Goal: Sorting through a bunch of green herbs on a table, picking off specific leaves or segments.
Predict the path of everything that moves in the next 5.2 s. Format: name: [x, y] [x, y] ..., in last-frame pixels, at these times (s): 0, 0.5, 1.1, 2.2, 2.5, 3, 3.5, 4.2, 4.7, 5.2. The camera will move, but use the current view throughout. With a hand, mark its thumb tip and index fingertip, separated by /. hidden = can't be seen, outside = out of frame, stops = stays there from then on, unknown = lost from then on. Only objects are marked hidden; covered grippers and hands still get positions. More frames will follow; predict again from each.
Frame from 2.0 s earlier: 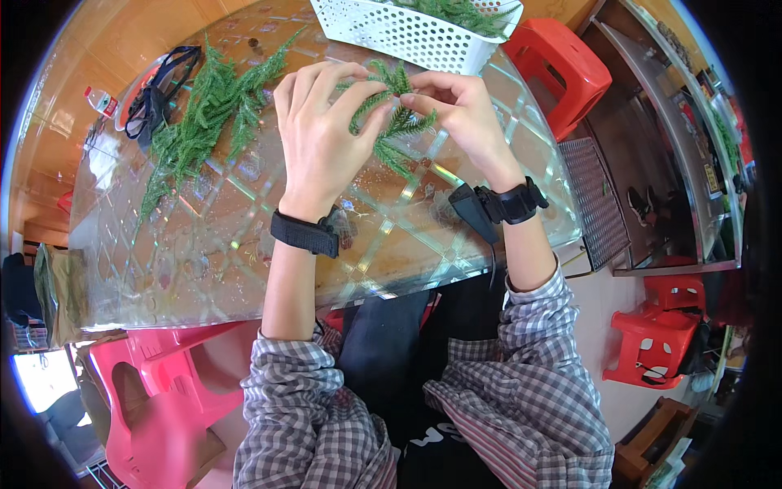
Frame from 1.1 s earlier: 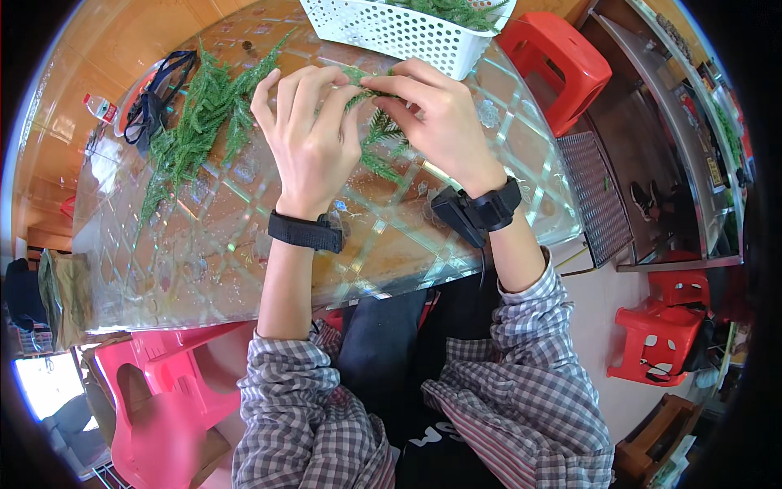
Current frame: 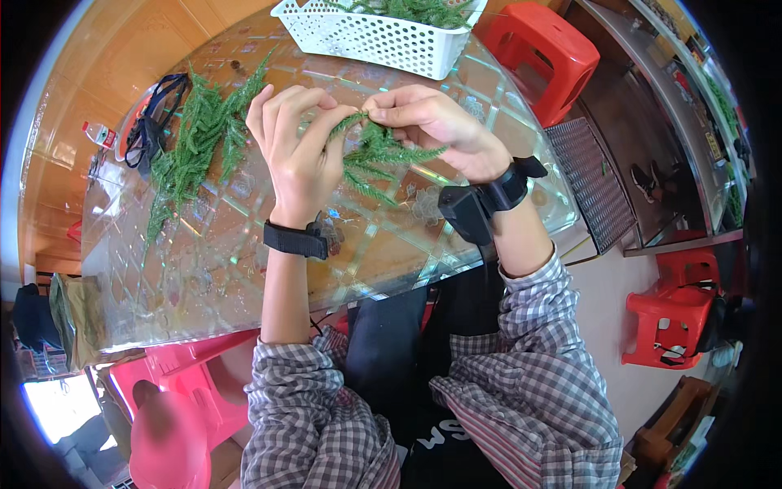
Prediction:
small looped green sprig: [373, 147] [366, 138] [376, 150] [352, 143] [348, 145] [360, 155] [344, 109] [320, 116] [316, 113] [317, 120]
left hand: [333, 126]/[347, 114] [340, 125]/[363, 99] [348, 135]/[364, 110] [345, 123]/[346, 134] [342, 121]/[347, 137] [361, 165]/[356, 181] [323, 104]/[320, 95] [308, 108]/[308, 92] [309, 111]/[302, 96] [304, 110]/[293, 106]
right hand: [375, 112]/[363, 119] [376, 107]/[367, 109] [382, 112]/[375, 118] [375, 121]/[365, 113] [379, 126]/[368, 120] [407, 163]/[395, 166] [357, 91]/[357, 87] [328, 105]/[330, 103] [337, 112]/[333, 94] [363, 105]/[330, 72]

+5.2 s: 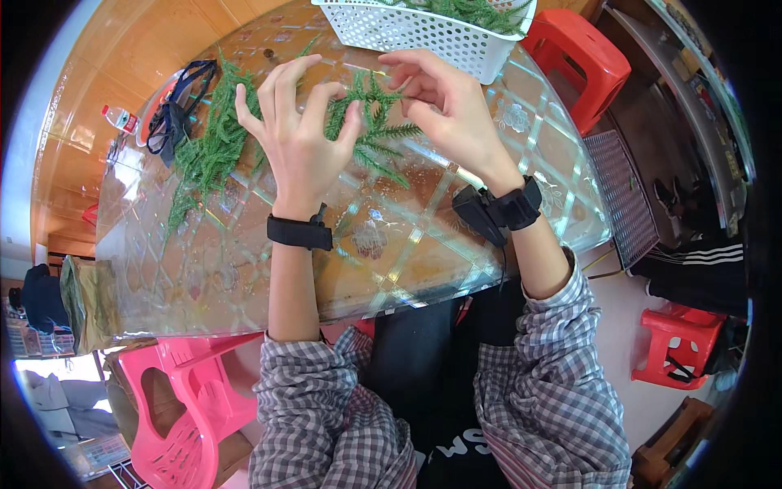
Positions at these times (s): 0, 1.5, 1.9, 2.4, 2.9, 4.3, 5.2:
small looped green sprig: [367, 116] [365, 78] [361, 82] [382, 96] [392, 101] [391, 92] [371, 110]
left hand: [353, 104]/[342, 99] [314, 81]/[337, 86] [327, 84]/[340, 94] [367, 100]/[355, 100] [369, 105]/[355, 107] [346, 120]/[340, 105] [308, 54]/[306, 42]
right hand: [417, 104]/[384, 66] [423, 77]/[411, 74] [410, 97]/[396, 52] [422, 104]/[372, 63] [433, 116]/[385, 80] [433, 102]/[389, 66] [423, 97]/[435, 98]

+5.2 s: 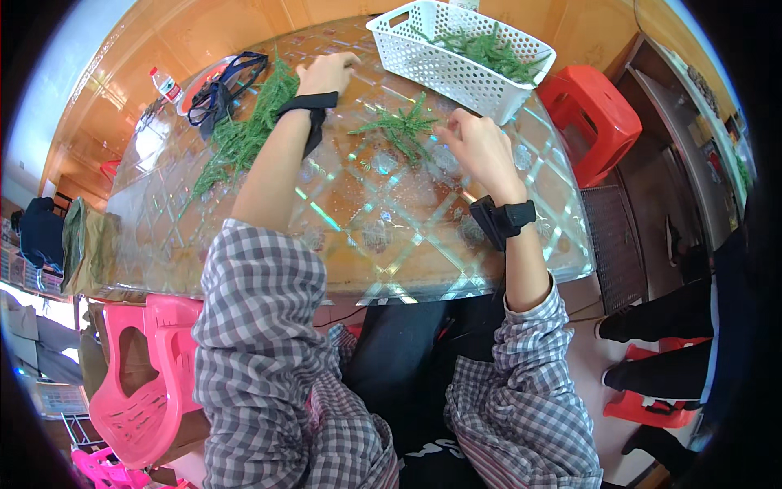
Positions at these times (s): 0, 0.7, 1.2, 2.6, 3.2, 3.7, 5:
long green fern sprig: hidden [341, 81] [358, 92] [446, 92] [433, 121] [443, 110] [427, 100]
left hand: [354, 72]/[354, 61] [346, 57]/[350, 48] [280, 95]/[304, 81] [369, 124]/[379, 114] [360, 118]/[368, 109] [368, 112]/[372, 107] [359, 91]/[378, 87]
right hand: [443, 126]/[453, 130] [442, 148]/[451, 148] [454, 143]/[442, 125] [502, 92]/[498, 79] [480, 104]/[481, 102] [505, 96]/[505, 98] [481, 97]/[483, 89]

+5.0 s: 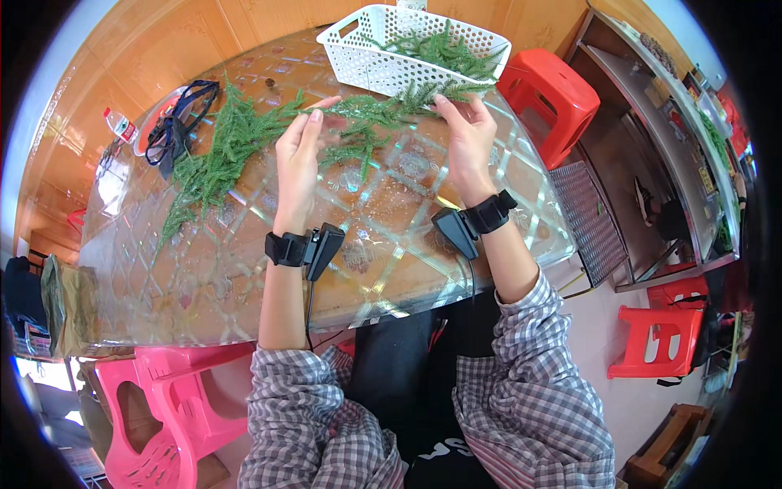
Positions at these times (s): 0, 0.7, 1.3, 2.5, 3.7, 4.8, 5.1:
long green fern sprig: [389, 110] [377, 109] [380, 119] [379, 156] [384, 139] [382, 144] [373, 152]
left hand: [318, 111]/[336, 103] [287, 117]/[305, 106] [289, 124]/[304, 113] [333, 123]/[345, 141] [385, 160]/[375, 142] [375, 141]/[365, 136] [357, 141]/[351, 130]
right hand: [442, 99]/[443, 90] [447, 100]/[446, 93] [451, 102]/[446, 94] [402, 129]/[401, 122] [405, 119]/[410, 127] [402, 123]/[401, 121] [392, 134]/[389, 130]

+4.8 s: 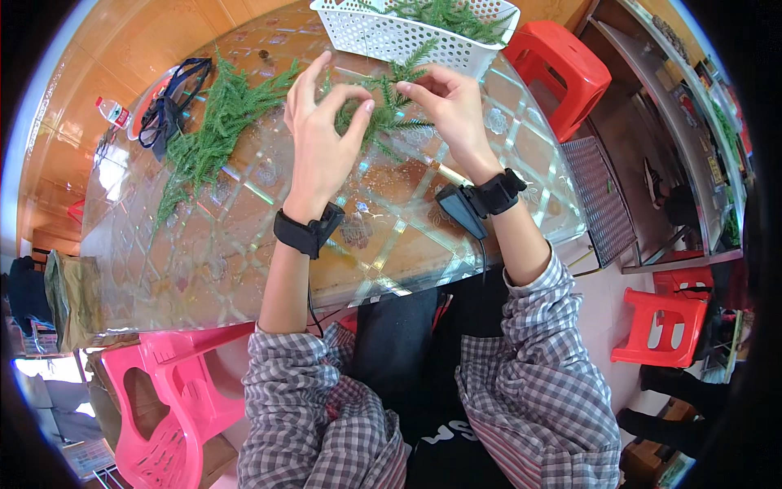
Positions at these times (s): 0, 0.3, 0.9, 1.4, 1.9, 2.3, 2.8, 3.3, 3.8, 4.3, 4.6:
long green fern sprig: [381, 110] [373, 119] [377, 127] [378, 122] [378, 121] [375, 121] [378, 122] [381, 123] stops
left hand: [373, 106]/[362, 101] [354, 108]/[347, 96] [359, 112]/[358, 102] [361, 109]/[358, 101] [370, 111]/[361, 98] [352, 110]/[355, 99] [357, 116]/[363, 105] [358, 116]/[365, 100] [352, 118]/[364, 103] [349, 122]/[365, 107] [358, 122]/[368, 109]
right hand: [403, 88]/[402, 86] [393, 99]/[390, 96] [390, 98]/[386, 103] [390, 99]/[379, 98] [392, 94]/[384, 102] [388, 97]/[383, 105] [386, 94]/[382, 94] [392, 92]/[399, 84] [393, 96]/[392, 95] stops

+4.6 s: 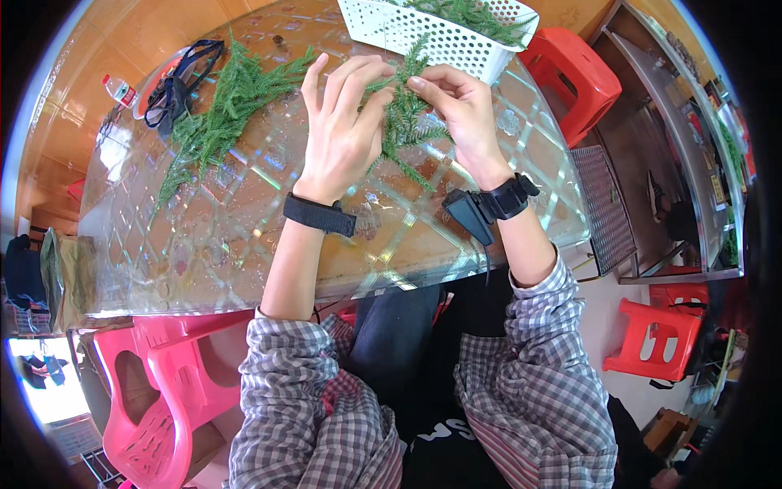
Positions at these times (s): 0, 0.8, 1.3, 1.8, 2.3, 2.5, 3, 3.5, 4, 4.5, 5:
long green fern sprig: [402, 116] [407, 132] [401, 133] [403, 134] [422, 138] [431, 138] [393, 120] [389, 111] [393, 114] [389, 114] [384, 123]
left hand: [374, 111]/[386, 99] [384, 114]/[395, 104] [373, 114]/[391, 104] [379, 115]/[395, 107] [395, 117]/[399, 100] unknown
right hand: [412, 83]/[412, 81] [413, 93]/[419, 85] [409, 112]/[414, 101] [411, 117]/[408, 95] [433, 100]/[430, 94] [436, 101]/[433, 93] [407, 111]/[400, 89] [408, 105]/[400, 78] [413, 97]/[407, 72] [409, 87]/[402, 70] [401, 113]/[392, 84]

